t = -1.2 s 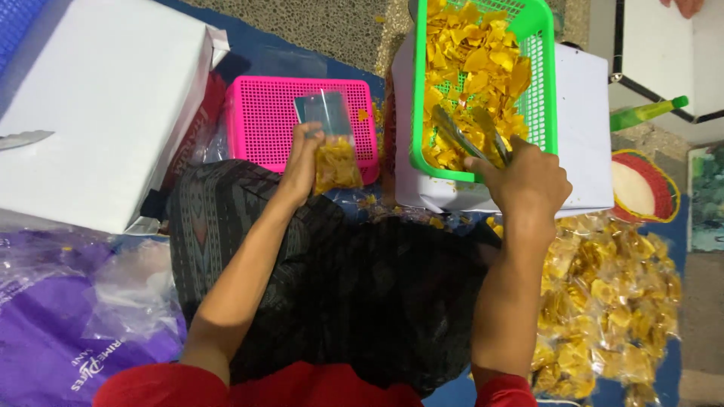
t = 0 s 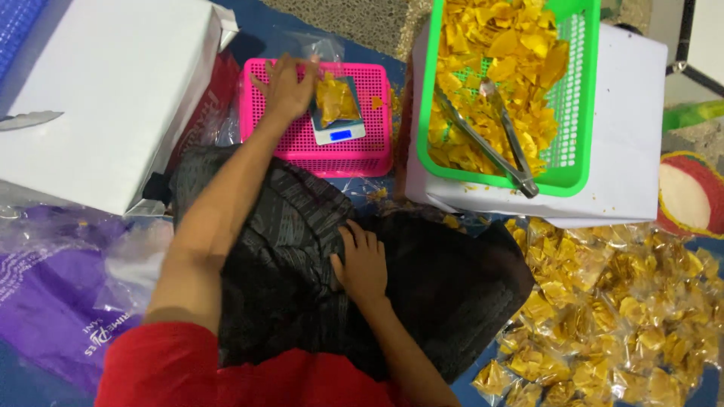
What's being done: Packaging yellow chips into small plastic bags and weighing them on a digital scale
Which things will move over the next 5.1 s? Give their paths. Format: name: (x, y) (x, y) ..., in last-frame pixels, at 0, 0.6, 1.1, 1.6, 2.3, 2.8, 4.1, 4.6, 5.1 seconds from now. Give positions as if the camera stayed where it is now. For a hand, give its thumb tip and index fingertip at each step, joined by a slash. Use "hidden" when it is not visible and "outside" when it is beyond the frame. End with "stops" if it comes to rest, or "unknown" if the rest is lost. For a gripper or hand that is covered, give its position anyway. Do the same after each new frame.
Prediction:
small clear bag of yellow chips: (334, 96) (334, 96) (336, 89) (349, 198) (344, 196) (347, 199) (346, 207) stops
left hand: (316, 60)/(311, 67) (309, 61)/(313, 66) (321, 99)/(329, 104) (354, 179)/(363, 173) (345, 169)/(356, 173) (347, 167)/(358, 178) (336, 184)/(334, 186) (328, 183)/(324, 184) (333, 187)/(331, 190)
right hand: (334, 256)/(342, 228) (303, 278)/(295, 268) (313, 264)/(316, 241) (376, 186)/(372, 180) (367, 186)/(366, 181) (367, 186)/(367, 178) (379, 189)/(380, 196) (376, 195)/(375, 203) (378, 207)/(376, 208)

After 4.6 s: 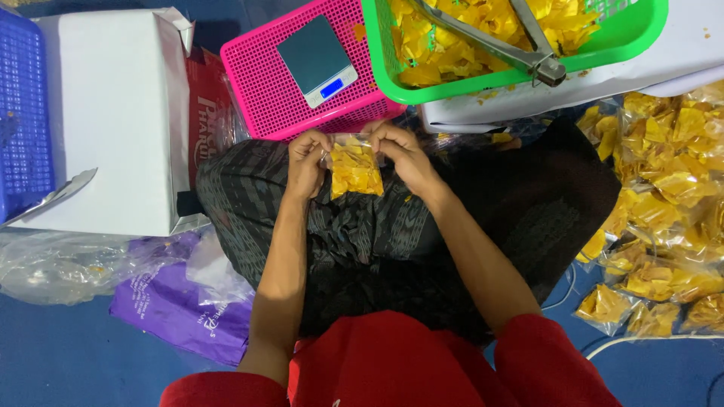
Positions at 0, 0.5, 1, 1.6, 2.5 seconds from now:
small clear bag of yellow chips: (355, 167) (359, 169) (361, 154) stops
left hand: (331, 145)/(326, 148) (335, 148)/(332, 152) (302, 129)/(322, 105) (345, 150)/(352, 140) (342, 137)/(356, 136)
right hand: (373, 143)/(372, 153) (377, 157)/(376, 158) (366, 156)/(375, 108) (368, 157)/(372, 123) (365, 151)/(369, 131)

